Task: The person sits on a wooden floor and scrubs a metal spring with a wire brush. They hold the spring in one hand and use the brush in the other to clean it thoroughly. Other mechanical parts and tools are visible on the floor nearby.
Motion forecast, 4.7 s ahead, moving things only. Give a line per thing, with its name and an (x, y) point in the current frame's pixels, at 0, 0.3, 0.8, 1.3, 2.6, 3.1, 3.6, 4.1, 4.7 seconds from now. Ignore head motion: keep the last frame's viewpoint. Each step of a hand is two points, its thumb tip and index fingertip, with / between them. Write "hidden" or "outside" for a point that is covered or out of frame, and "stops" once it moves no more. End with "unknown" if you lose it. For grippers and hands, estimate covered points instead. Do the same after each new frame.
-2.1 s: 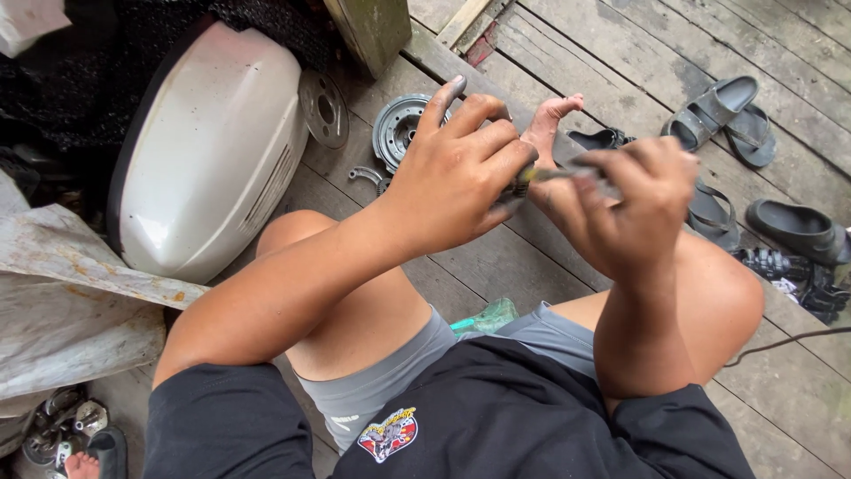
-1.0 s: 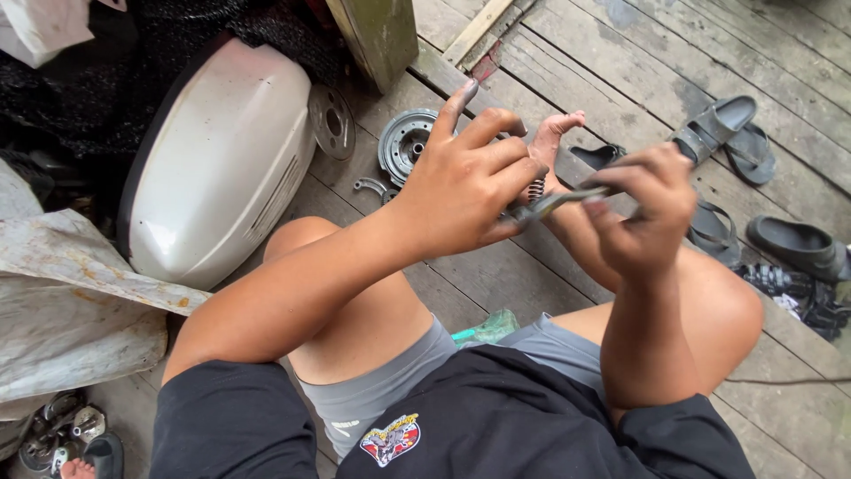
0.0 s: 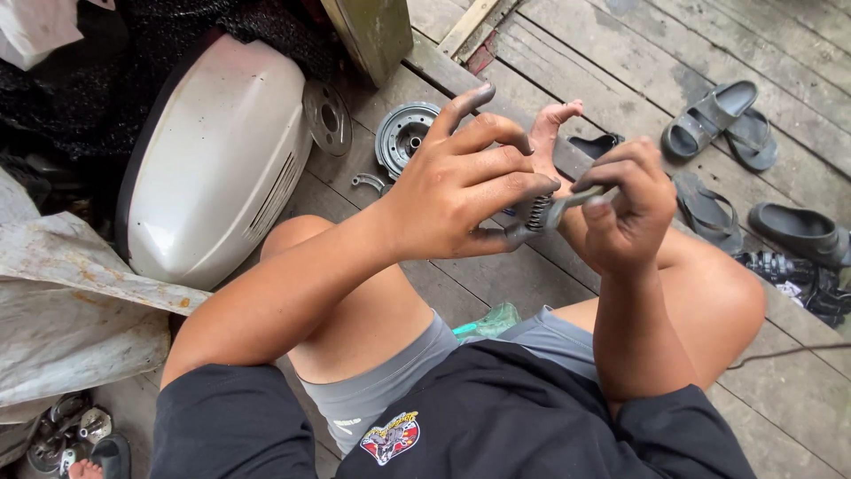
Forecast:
small metal coil spring: (537, 212) (537, 213) (541, 216) (547, 212) (546, 208) (541, 206) (544, 208) (545, 214) (529, 276)
small dark-handled wire brush: (594, 196) (600, 189) (600, 198) (591, 219) (593, 212) (604, 198) (605, 198) (598, 214) (584, 249)
left hand: (541, 215)/(550, 185) (542, 221)/(553, 184) (543, 228)/(557, 188) (544, 233)/(562, 191) (536, 219)/(560, 186) (542, 221)/(554, 183) (540, 225)/(564, 183) (546, 235)/(554, 189) (533, 302)/(550, 248)
right hand: (596, 196)/(578, 190) (602, 186)/(600, 183) (601, 201)/(590, 194) (588, 221)/(583, 213) (592, 207)/(575, 206) (595, 197)/(590, 189) (600, 199)/(588, 186) (587, 217)/(577, 206) (588, 252)/(576, 229)

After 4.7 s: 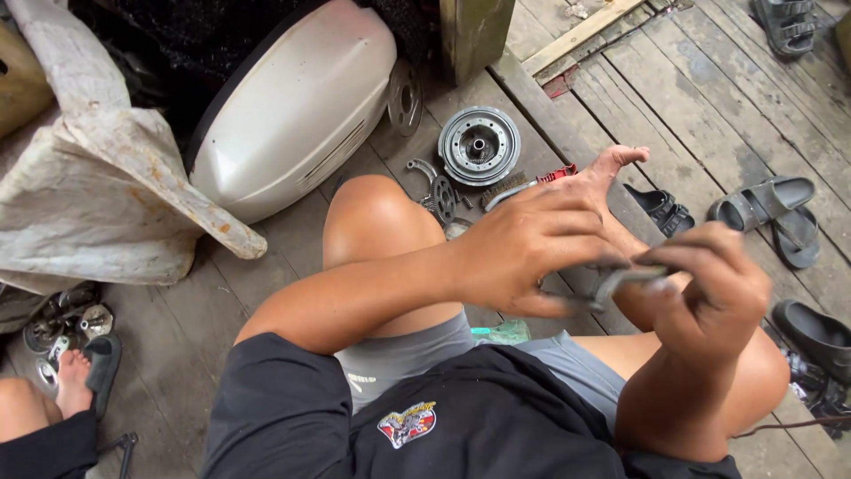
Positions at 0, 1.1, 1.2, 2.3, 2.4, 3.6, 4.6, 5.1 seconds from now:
small metal coil spring: (597, 282) (590, 263) (593, 264) (595, 265) (590, 267) (595, 260) (592, 264) (595, 268)
left hand: (593, 307)/(627, 261) (578, 283)/(605, 240) (580, 286)/(605, 242) (584, 288)/(608, 245) (584, 286)/(612, 244) (583, 281)/(609, 242) (582, 284)/(602, 244) (588, 289)/(608, 249)
right hand: (660, 275)/(646, 256) (648, 266)/(640, 255) (649, 274)/(642, 263) (647, 272)/(641, 263) (651, 262)/(645, 258) (643, 267)/(635, 258) (642, 263)/(636, 255) (620, 288)/(623, 276)

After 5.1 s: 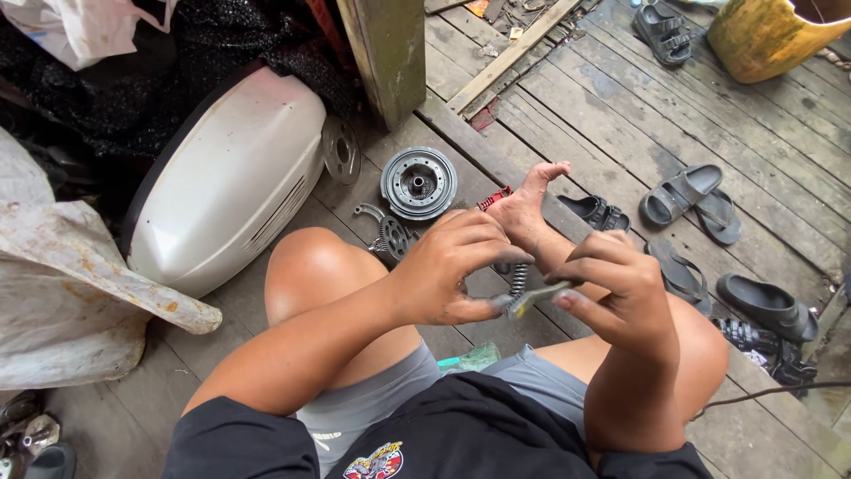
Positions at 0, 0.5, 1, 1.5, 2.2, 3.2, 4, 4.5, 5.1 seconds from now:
small metal coil spring: (519, 279) (513, 277) (513, 273) (514, 274) (511, 272) (511, 262) (508, 265) (510, 266) (510, 258)
small dark-handled wire brush: (566, 286) (565, 267) (556, 274) (557, 273) (561, 257) (565, 268) (563, 254) (555, 272) (551, 247)
left hand: (517, 300)/(526, 260) (518, 297)/(525, 258) (516, 292)/(522, 258) (517, 296)/(525, 259) (518, 293)/(524, 254) (511, 281)/(524, 244) (513, 284)/(522, 245) stops
right hand: (546, 294)/(550, 282) (558, 273)/(560, 260) (542, 280)/(546, 267) (548, 276)/(548, 266) (550, 260)/(550, 251) (550, 264)/(551, 259) (553, 254)/(553, 247) (539, 274)/(541, 268) (548, 252)/(551, 243)

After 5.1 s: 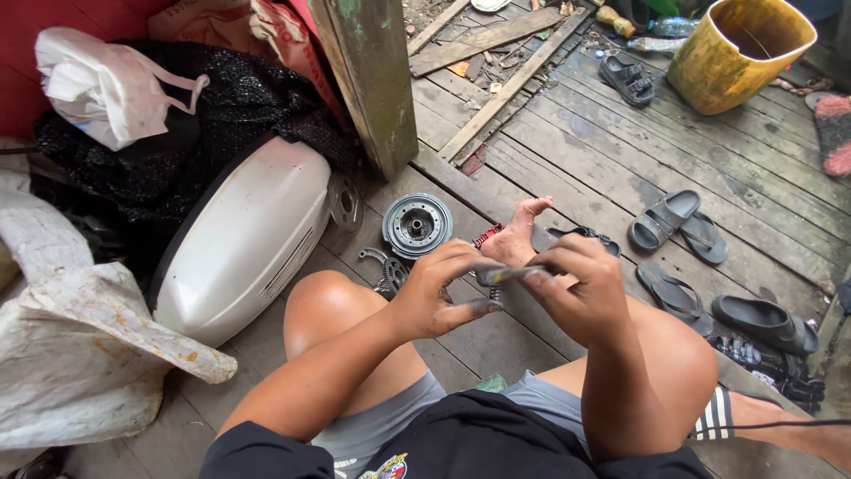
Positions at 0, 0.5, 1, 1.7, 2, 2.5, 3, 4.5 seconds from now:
small metal coil spring: (495, 285) (486, 262) (485, 253) (484, 261) (486, 263) (485, 263) (485, 260) (498, 140)
small dark-handled wire brush: (531, 273) (522, 252) (525, 249) (523, 257) (522, 271) (517, 270) (507, 268) (536, 141)
left hand: (500, 306)/(500, 271) (492, 281)/(489, 247) (490, 274)/(489, 240) (490, 279)/(488, 249) (493, 284)/(489, 252) (491, 282)/(490, 250) (492, 282)/(491, 248) (516, 156)/(510, 138)
right hand: (527, 278)/(531, 270) (523, 253)/(527, 251) (520, 249)/(527, 250) (515, 256)/(523, 257) (504, 272)/(512, 272) (501, 270)/(509, 268) (493, 267)/(499, 264) (540, 138)/(547, 152)

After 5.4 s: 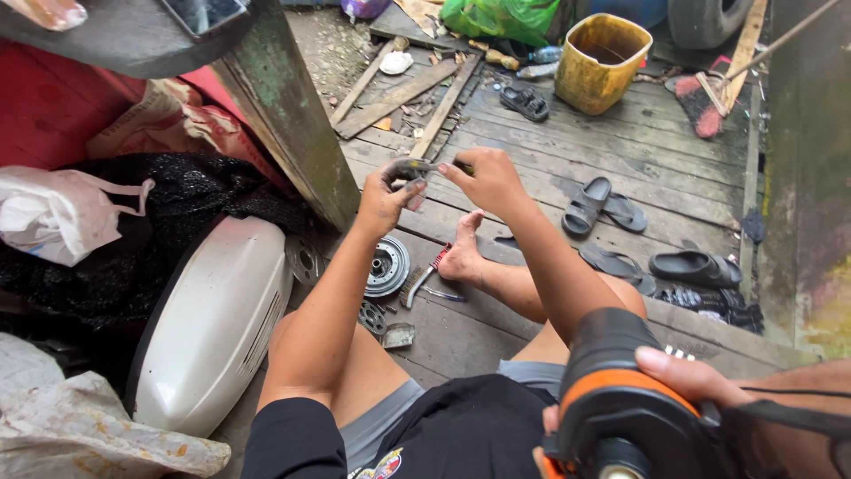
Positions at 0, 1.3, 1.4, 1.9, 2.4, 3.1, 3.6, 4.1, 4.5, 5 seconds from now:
small metal coil spring: (418, 174) (397, 162) (396, 160) (411, 148) (466, 126) (419, 159) (421, 164) (419, 173) (422, 179) (420, 182)
small dark-handled wire brush: (443, 168) (422, 157) (419, 156) (441, 150) (496, 130) (448, 159) (448, 165) (449, 166) (454, 176) (454, 170)
left hand: (428, 183)/(423, 171) (404, 173)/(396, 147) (404, 172)/(395, 146) (420, 163)/(414, 130) (469, 141)/(467, 116) (425, 168)/(426, 158) (427, 173)/(423, 158) (428, 186)/(422, 162) (433, 193)/(427, 169) (432, 197)/(424, 171)
right hand: (443, 168)/(459, 177) (420, 157)/(431, 159) (418, 157)/(436, 162) (436, 150)/(461, 164) (493, 124)/(516, 147) (446, 156)/(467, 172) (446, 161)/(454, 172) (447, 162)/(458, 168) (452, 176)/(463, 174) (448, 169)/(459, 171)

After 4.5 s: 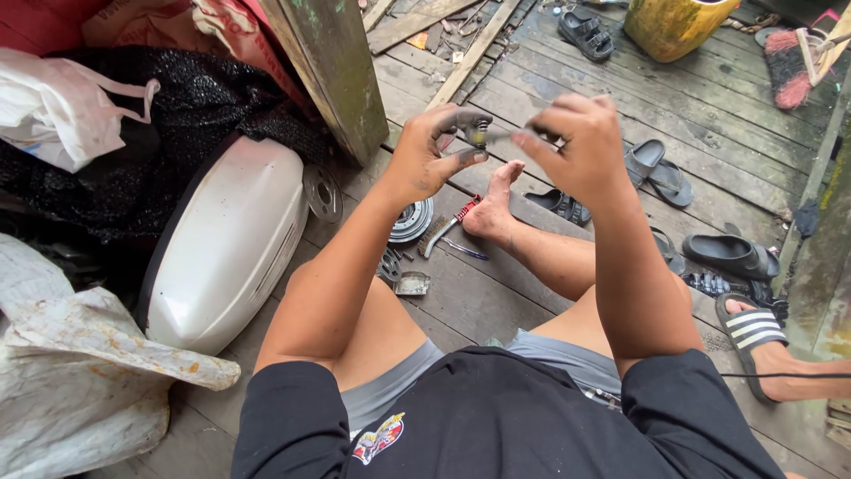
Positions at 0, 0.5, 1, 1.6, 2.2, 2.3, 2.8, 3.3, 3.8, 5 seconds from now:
small metal coil spring: (480, 136) (480, 142) (480, 145) (488, 151) (473, 154) (474, 153) (509, 198) (488, 188) (492, 197) (513, 205)
small dark-handled wire brush: (517, 136) (519, 129) (520, 156) (529, 154) (527, 141) (542, 141) (549, 169) (524, 180) (531, 185) (559, 180)
left hand: (491, 156)/(488, 124) (492, 163)/(487, 129) (482, 166)/(491, 130) (495, 174)/(495, 137) (486, 176)/(480, 137) (489, 176)/(480, 136) (510, 208)/(512, 178) (493, 191)/(486, 169) (494, 199)/(490, 177) (512, 212)/(515, 184)
right hand: (515, 136)/(528, 134) (513, 128)/(525, 130) (511, 153)/(519, 158) (518, 147)/(524, 157) (514, 140)/(526, 144) (531, 135)/(531, 145) (509, 203)/(498, 189) (516, 185)/(516, 174) (529, 183)/(524, 179) (513, 197)/(507, 196)

